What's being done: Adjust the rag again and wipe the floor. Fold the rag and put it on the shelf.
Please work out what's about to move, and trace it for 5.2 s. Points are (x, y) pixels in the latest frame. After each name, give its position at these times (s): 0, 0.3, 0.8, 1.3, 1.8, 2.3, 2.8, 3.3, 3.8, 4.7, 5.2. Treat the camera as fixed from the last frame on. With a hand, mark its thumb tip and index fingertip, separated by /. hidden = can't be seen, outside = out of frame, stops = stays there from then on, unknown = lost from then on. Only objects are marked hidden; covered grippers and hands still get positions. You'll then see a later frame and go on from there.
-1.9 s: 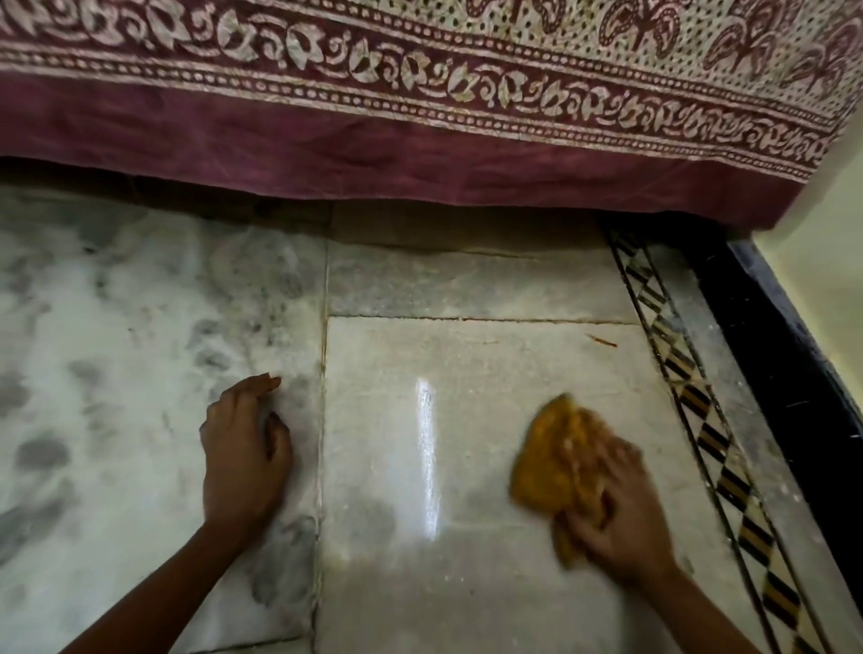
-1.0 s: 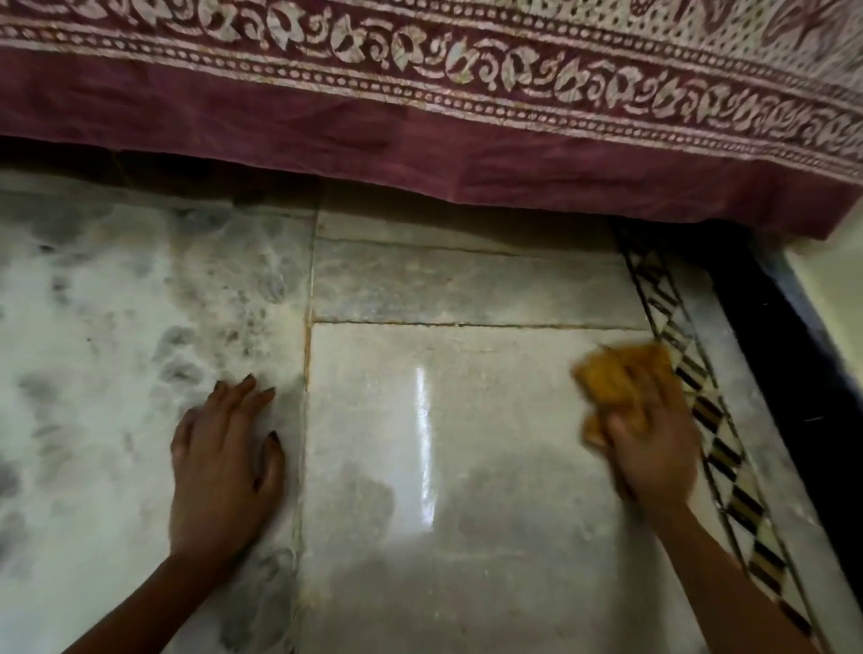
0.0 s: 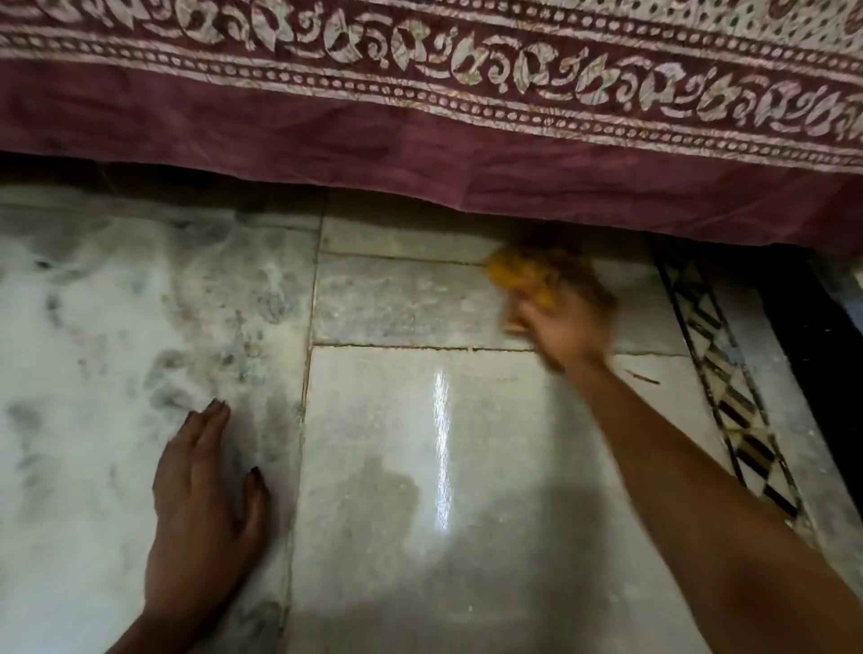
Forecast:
yellow-orange patterned rag: (539, 281) (712, 361) (186, 329) (660, 334) (460, 587) (602, 572) (473, 558) outside outside outside (142, 582)
left hand: (260, 471)/(223, 410) (264, 469)/(235, 409) (261, 469)/(249, 435) (255, 461)/(243, 429) (251, 466)/(253, 427) (261, 493)/(265, 441) (281, 544)/(285, 486) (272, 619)/(270, 550) (285, 605)/(293, 524) unknown
right hand: (515, 304)/(539, 285) (682, 343)/(717, 350) (168, 392)/(169, 311) (636, 345)/(673, 325) outside/(464, 565) (578, 628)/(610, 553) (421, 626)/(474, 537) (292, 606)/(332, 528) outside/(294, 584) unknown

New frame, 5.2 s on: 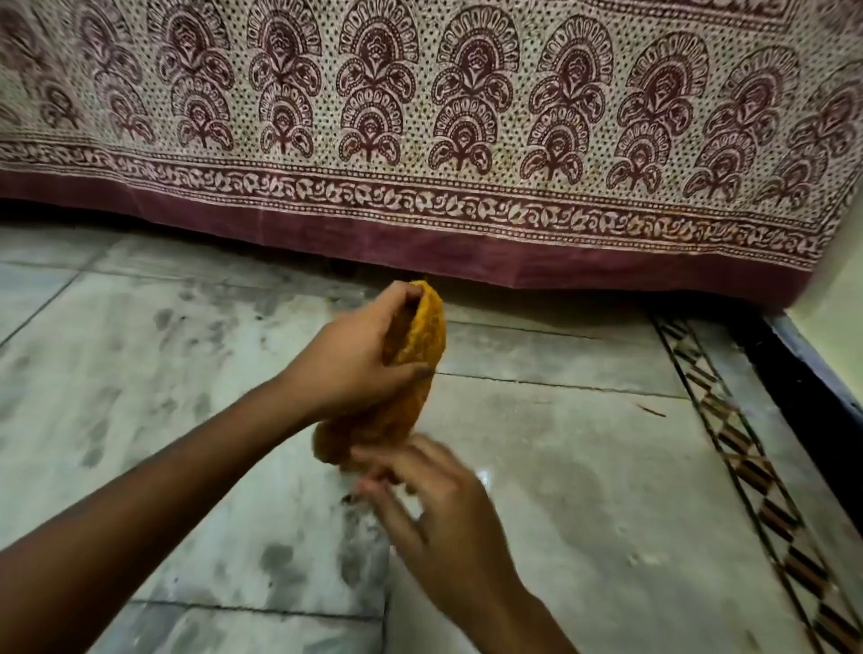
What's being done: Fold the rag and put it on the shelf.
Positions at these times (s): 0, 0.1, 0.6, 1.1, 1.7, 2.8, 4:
yellow-orange patterned rag: (402, 380) (401, 388) (409, 502) (444, 424) (449, 435) outside hidden
left hand: (439, 357)/(436, 296) (418, 377)/(447, 314) (346, 409)/(428, 425) (417, 462)/(423, 370) (438, 450)/(449, 435) outside unknown
right hand: (350, 475)/(339, 440) (416, 425)/(437, 381) (418, 412)/(424, 412) (459, 423)/(482, 377) (524, 391)/(434, 407) unknown

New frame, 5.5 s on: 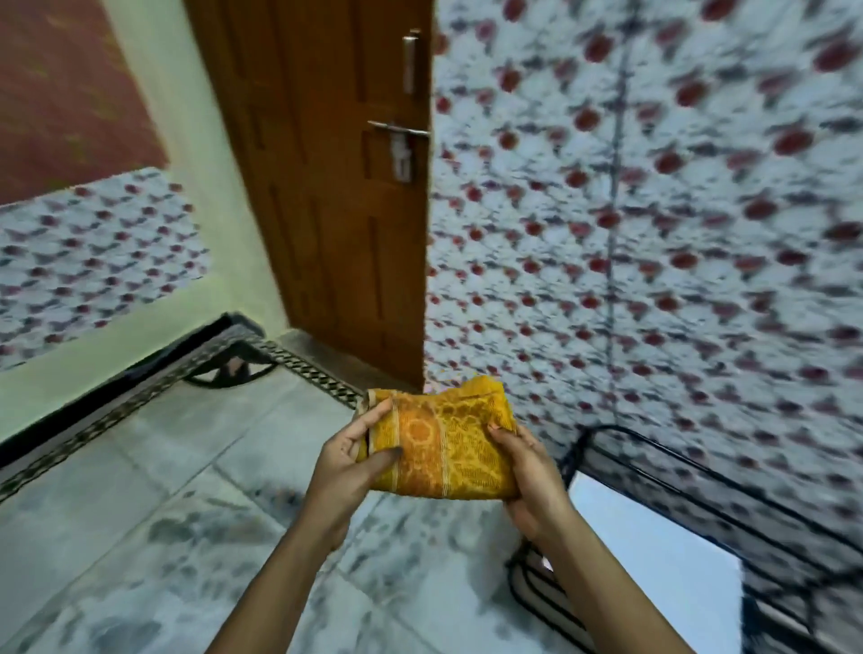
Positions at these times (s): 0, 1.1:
yellow-orange patterned rag: (440, 442) (667, 563)
left hand: (401, 449)/(394, 400) (647, 573)/(635, 544)
right hand: (483, 422)/(478, 410) (698, 584)/(701, 583)

